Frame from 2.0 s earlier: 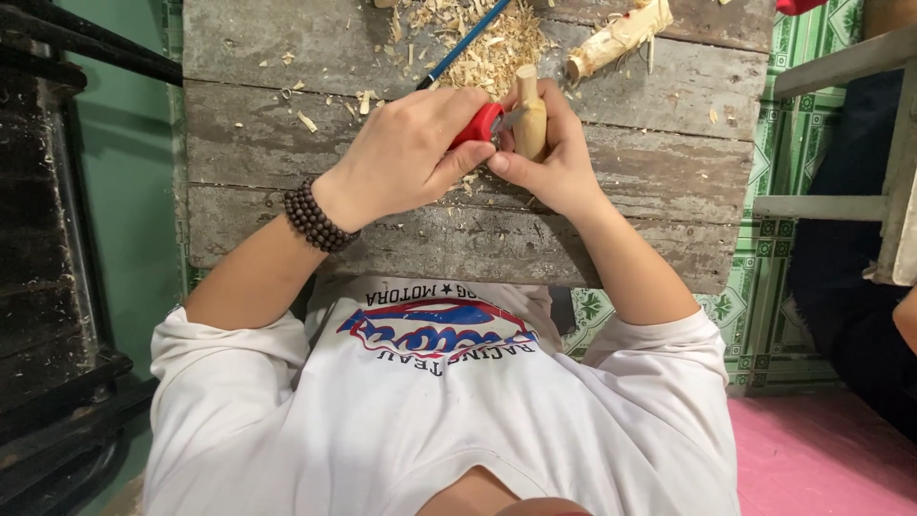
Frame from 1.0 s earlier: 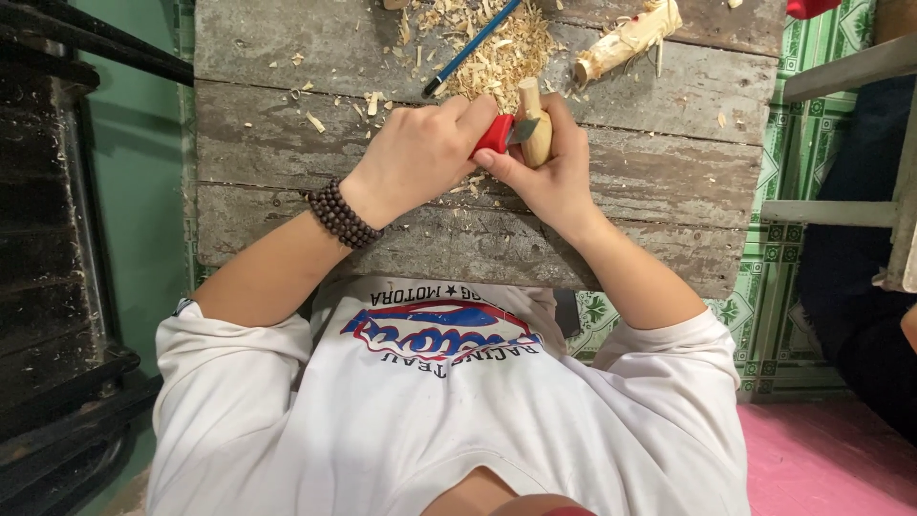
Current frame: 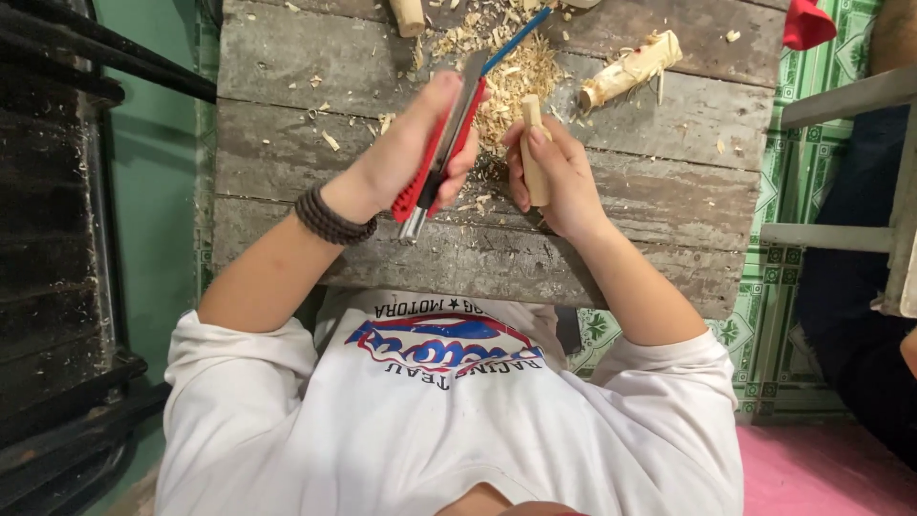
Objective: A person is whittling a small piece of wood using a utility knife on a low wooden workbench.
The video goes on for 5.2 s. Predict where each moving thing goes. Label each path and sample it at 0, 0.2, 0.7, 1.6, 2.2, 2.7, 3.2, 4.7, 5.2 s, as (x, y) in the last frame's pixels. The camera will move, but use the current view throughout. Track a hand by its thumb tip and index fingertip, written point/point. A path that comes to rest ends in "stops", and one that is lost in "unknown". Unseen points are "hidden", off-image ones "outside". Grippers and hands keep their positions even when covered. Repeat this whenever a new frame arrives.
red utility knife: (441, 146) (441, 138) (439, 129) (478, 136) (478, 137) (486, 140) (489, 151) (488, 159) (489, 151)
bottle-shaped carved wood piece: (534, 152) (547, 159) (562, 152) (541, 146) (535, 148) (536, 151) (533, 156) (539, 150) (531, 146)
left hand: (457, 86)/(482, 101) (447, 68)/(481, 123) (440, 62)/(475, 101) (499, 144)/(500, 113) (504, 147)/(487, 132) (504, 156)/(490, 131) (502, 168)/(491, 145) (487, 162)/(486, 129) (477, 145)/(478, 118)
right hand: (534, 131)/(509, 139) (552, 121)/(515, 154) (585, 122)/(541, 139) (568, 114)/(532, 114) (495, 183)/(511, 138) (487, 185)/(518, 132) (485, 194)/(512, 143) (483, 183)/(526, 135) (484, 170)/(520, 132)

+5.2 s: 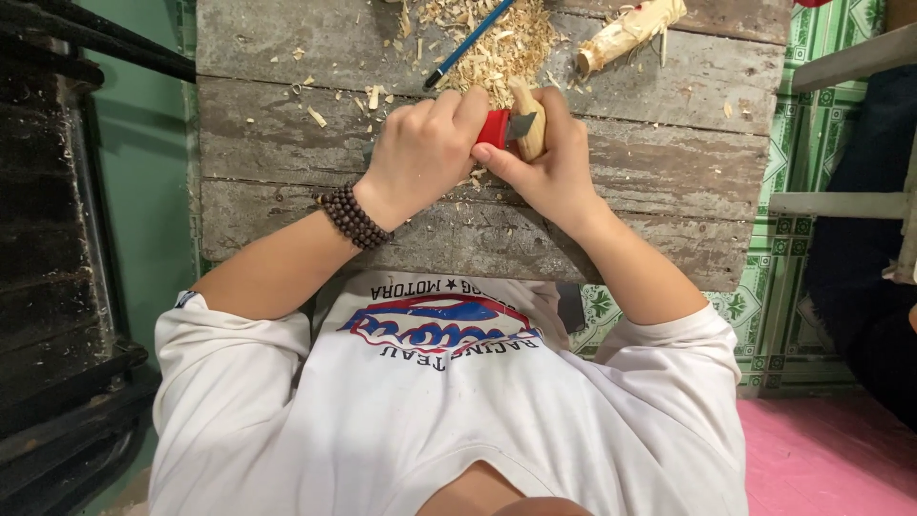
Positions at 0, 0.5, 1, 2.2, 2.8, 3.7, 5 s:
red utility knife: (484, 129) (476, 139) (474, 138) (471, 127) (462, 117) (460, 139) (468, 134)
bottle-shaped carved wood piece: (529, 122) (529, 122) (531, 128) (522, 126) (511, 139) (509, 132) (519, 125)
left hand: (471, 122)/(471, 92) (480, 147)/(480, 114) (476, 141)/(471, 103) (464, 110)/(463, 93) (507, 125)/(470, 91) (471, 135)/(487, 112) (472, 136)/(452, 117)
right hand: (479, 149)/(516, 107) (483, 163)/(510, 107) (480, 169)/(513, 112) (483, 149)/(498, 116) (491, 150)/(493, 112) (489, 155)/(481, 120) (472, 163)/(498, 106)

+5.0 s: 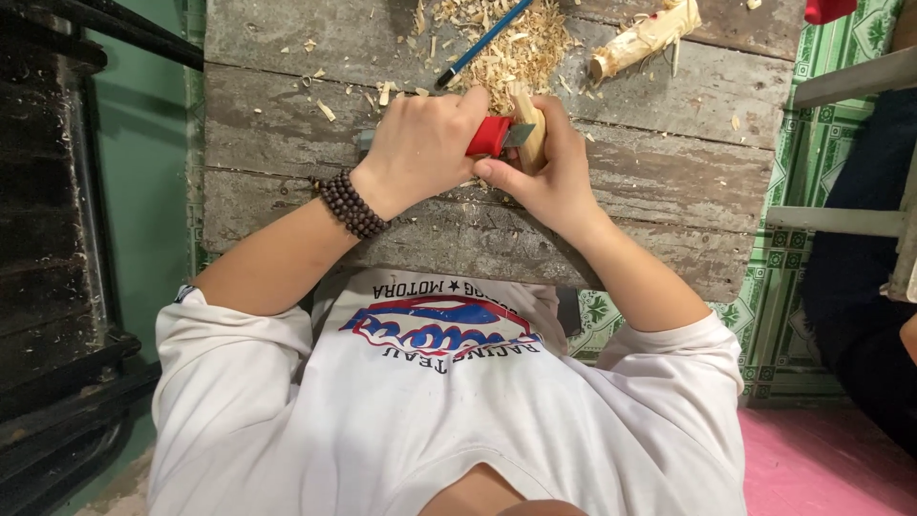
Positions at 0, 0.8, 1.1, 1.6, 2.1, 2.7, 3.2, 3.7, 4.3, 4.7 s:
red utility knife: (479, 136) (457, 127) (445, 143) (445, 166) (453, 175) (478, 158) (476, 153) (478, 143) (484, 130) (487, 121)
left hand: (481, 138)/(464, 118) (477, 142)/(470, 144) (477, 159)/(446, 184) (483, 177)/(464, 186) (493, 187)/(463, 189) (484, 187)/(470, 196) (481, 165)/(472, 138) (484, 138)/(468, 115) (475, 130)/(463, 104) (478, 98)/(468, 83)
right hand: (482, 165)/(510, 109) (496, 146)/(511, 110) (495, 155)/(517, 112) (486, 169)/(522, 123) (484, 178)/(526, 124) (485, 190)/(522, 130) (507, 162)/(519, 120) (486, 175)/(522, 121) (481, 148)/(529, 108) (486, 138)/(520, 100)

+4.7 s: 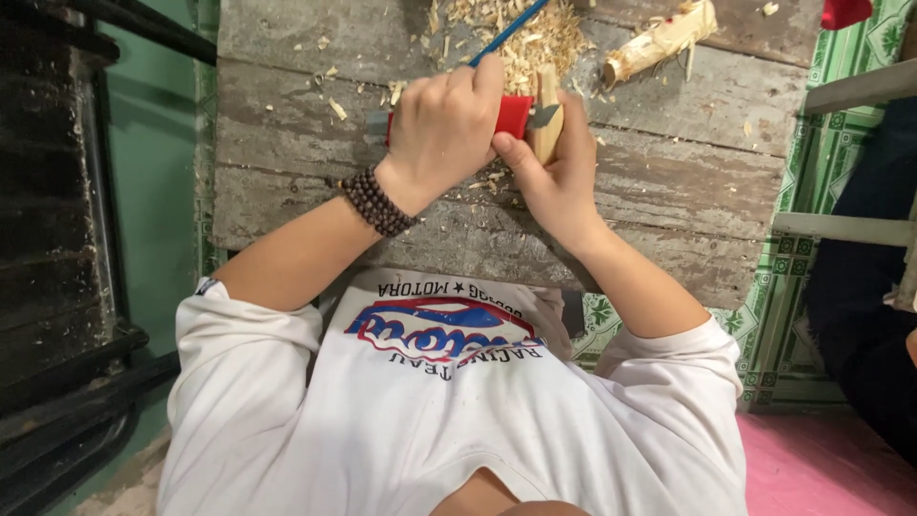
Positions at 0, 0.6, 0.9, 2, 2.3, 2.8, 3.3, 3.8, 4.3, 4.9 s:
red utility knife: (499, 118) (478, 103) (479, 101) (484, 93) (494, 82) (437, 71) (486, 97) (484, 90) (482, 95) (510, 109)
bottle-shaped carved wood piece: (546, 115) (553, 113) (528, 133) (577, 120) (571, 122) (575, 125) (575, 110) (557, 114) (558, 117) (582, 106)
left hand: (490, 94)/(480, 78) (511, 106)/(497, 110) (526, 109)/(510, 102) (499, 111)/(513, 73) (498, 121)/(510, 55) (499, 89)/(493, 90) (522, 107)/(508, 73) (509, 99)/(481, 91) (512, 109)/(492, 99) (529, 136)/(538, 72)
right hand: (498, 135)/(534, 97) (523, 127)/(537, 93) (508, 150)/(512, 117) (591, 106)/(557, 98) (589, 107)/(552, 96) (599, 106)/(562, 99) (576, 110)/(560, 75) (530, 141)/(541, 89) (530, 142)/(545, 102) (548, 133)/(556, 97)

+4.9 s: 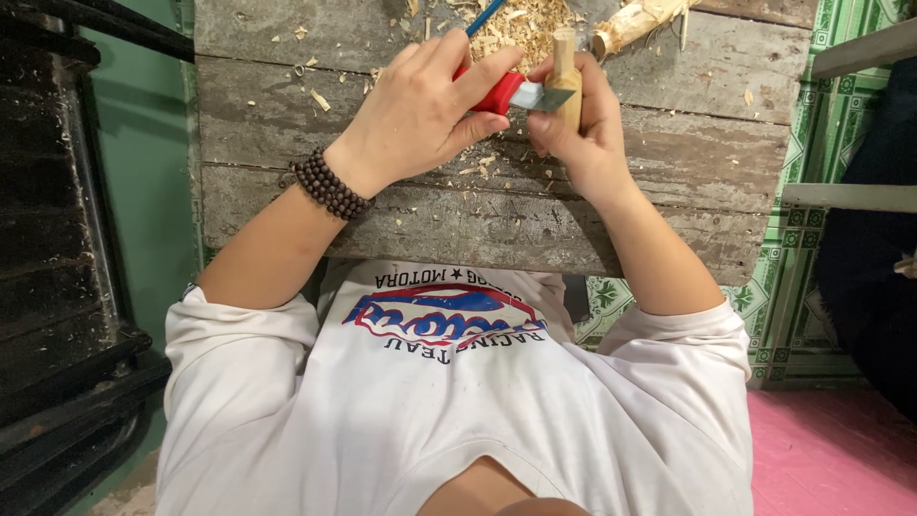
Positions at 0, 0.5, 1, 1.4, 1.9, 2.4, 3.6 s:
red utility knife: (490, 92) (487, 110) (490, 104) (488, 103) (481, 99) (484, 110) (472, 104)
left hand: (512, 119)/(516, 51) (502, 125)/(488, 78) (509, 118)/(479, 76) (509, 116)/(479, 72) (508, 116)/(477, 72) (487, 120)/(481, 78) (468, 106)/(468, 80)
right hand: (531, 115)/(538, 76) (511, 130)/(547, 87) (515, 105)/(549, 72) (516, 101)/(545, 79) (512, 104)/(538, 89) (500, 124)/(531, 97) (505, 131)/(538, 82)

